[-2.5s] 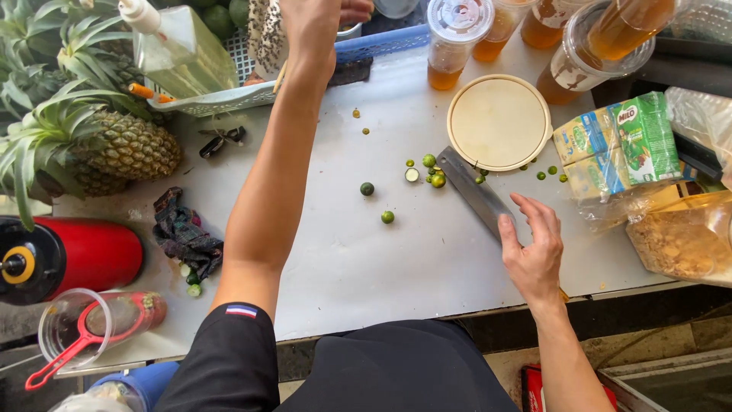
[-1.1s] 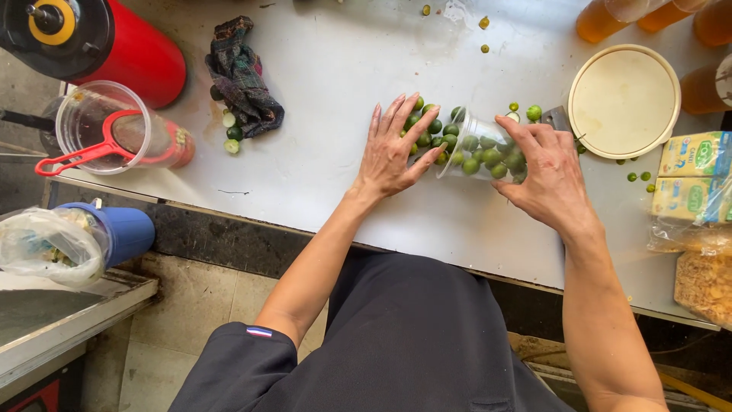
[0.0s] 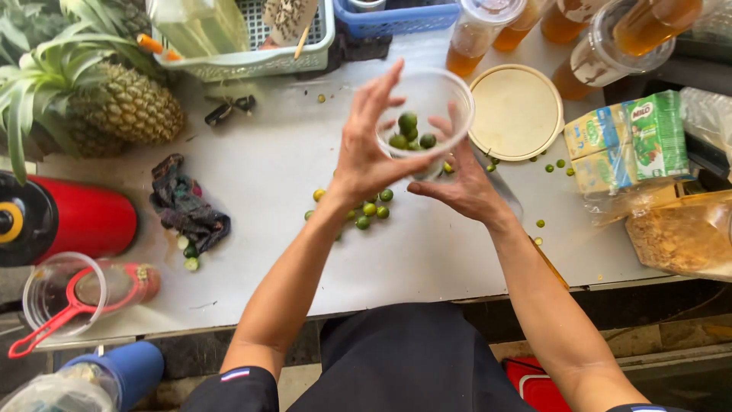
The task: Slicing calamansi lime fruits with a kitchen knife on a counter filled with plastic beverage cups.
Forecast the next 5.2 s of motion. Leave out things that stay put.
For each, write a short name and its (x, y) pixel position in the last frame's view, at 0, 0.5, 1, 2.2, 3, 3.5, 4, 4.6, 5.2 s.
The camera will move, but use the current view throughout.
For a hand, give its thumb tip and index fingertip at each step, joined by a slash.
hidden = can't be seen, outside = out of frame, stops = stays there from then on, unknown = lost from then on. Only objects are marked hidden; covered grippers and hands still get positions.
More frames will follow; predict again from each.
steel kitchen knife: (508, 204) (508, 204) (508, 204) (411, 178) (415, 177) (453, 164) (471, 163) (445, 172) (427, 166)
dark green calamansi lime: (385, 168) (385, 168) (385, 168) (397, 153) (400, 154) (385, 96) hidden hidden hidden
green calamansi lime: hidden (369, 161) (369, 161) (369, 161) (369, 161) (369, 161) (369, 161) (395, 153) (405, 146)
right hand: (415, 191)/(448, 111) (490, 203)/(532, 145) (518, 240)/(536, 204) (435, 237)/(439, 203) (441, 236)/(442, 204) (464, 216)/(465, 193) (478, 216)/(481, 196) (459, 222)/(460, 198) (449, 228)/(452, 198)

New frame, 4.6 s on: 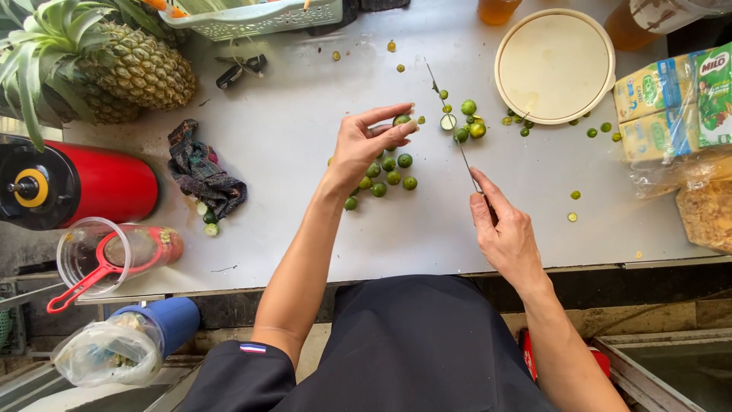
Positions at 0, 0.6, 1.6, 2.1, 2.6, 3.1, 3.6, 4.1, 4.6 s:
steel kitchen knife: (457, 142) (436, 136) (427, 134) (463, 124) (488, 132) (463, 139) (431, 133) (424, 136) (424, 130)
green calamansi lime: (401, 121) (413, 114) (411, 112) (415, 105) hidden hidden hidden hidden hidden
green calamansi lime: (355, 141) (355, 141) (355, 141) (355, 141) (355, 141) (361, 135) (406, 104) stops
left hand: (405, 126)/(407, 108) (407, 127)/(408, 103) (398, 121)/(401, 102) (403, 112)/(406, 86) outside (366, 137)/(359, 125) (396, 115)/(401, 96) (393, 115)/(397, 100) (397, 119)/(401, 104)
right hand: (472, 196)/(475, 169) (460, 204)/(465, 170) (456, 201)/(458, 168) (479, 181)/(479, 156) (498, 190)/(500, 166) (480, 190)/(482, 168) (454, 198)/(457, 165) stops

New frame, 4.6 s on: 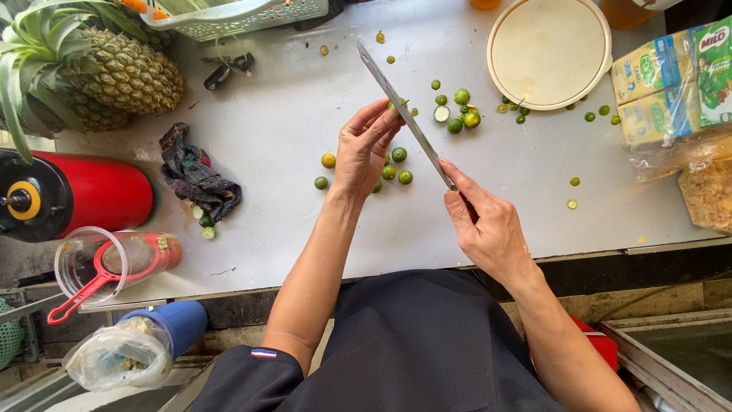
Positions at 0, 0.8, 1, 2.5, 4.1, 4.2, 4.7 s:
steel kitchen knife: (414, 128) (472, 133) (481, 126) (429, 127) (478, 126) (481, 123) (462, 126)
green calamansi lime: (384, 143) (384, 143) (384, 143) (410, 106) hidden hidden hidden
green calamansi lime: (398, 154) (398, 154) (398, 154) (398, 154) (398, 154) (398, 154) (413, 132)
left hand: (387, 117)/(391, 101) outside unknown
right hand: (445, 195)/(446, 160) (485, 186)/(485, 159) (490, 186)/(491, 160) (457, 195)/(459, 163) (489, 186)/(492, 162) (492, 184)/(494, 162) (477, 185)/(478, 161)

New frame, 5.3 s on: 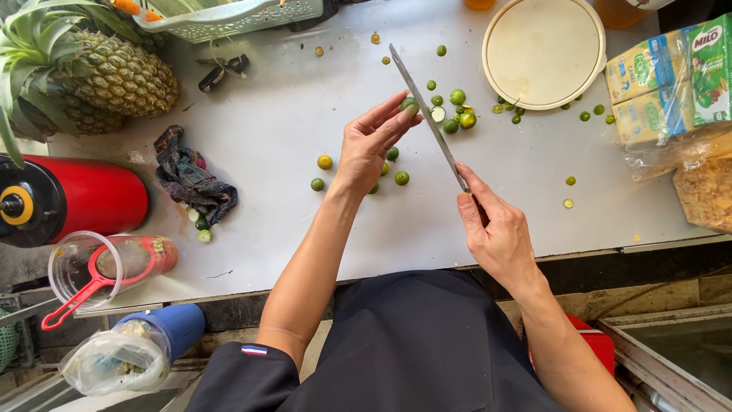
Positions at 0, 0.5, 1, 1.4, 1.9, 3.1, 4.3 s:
steel kitchen knife: (433, 126) (426, 133) (426, 129) (437, 111) (473, 126) (438, 126) (432, 114)
green calamansi lime: (373, 143) (373, 143) (373, 143) (373, 143) (373, 143) (416, 98) (422, 103)
left hand: (404, 119)/(407, 96) (394, 115)/(400, 98) (399, 117)/(404, 100) (408, 121)/(412, 101) outside (403, 107)/(409, 93) (404, 112)/(409, 96)
right hand: (459, 195)/(461, 163) (453, 202)/(454, 168) (453, 197)/(454, 163) (459, 176)/(459, 147) (486, 184)/(488, 159) (462, 193)/(464, 160) (457, 181)/(457, 151)

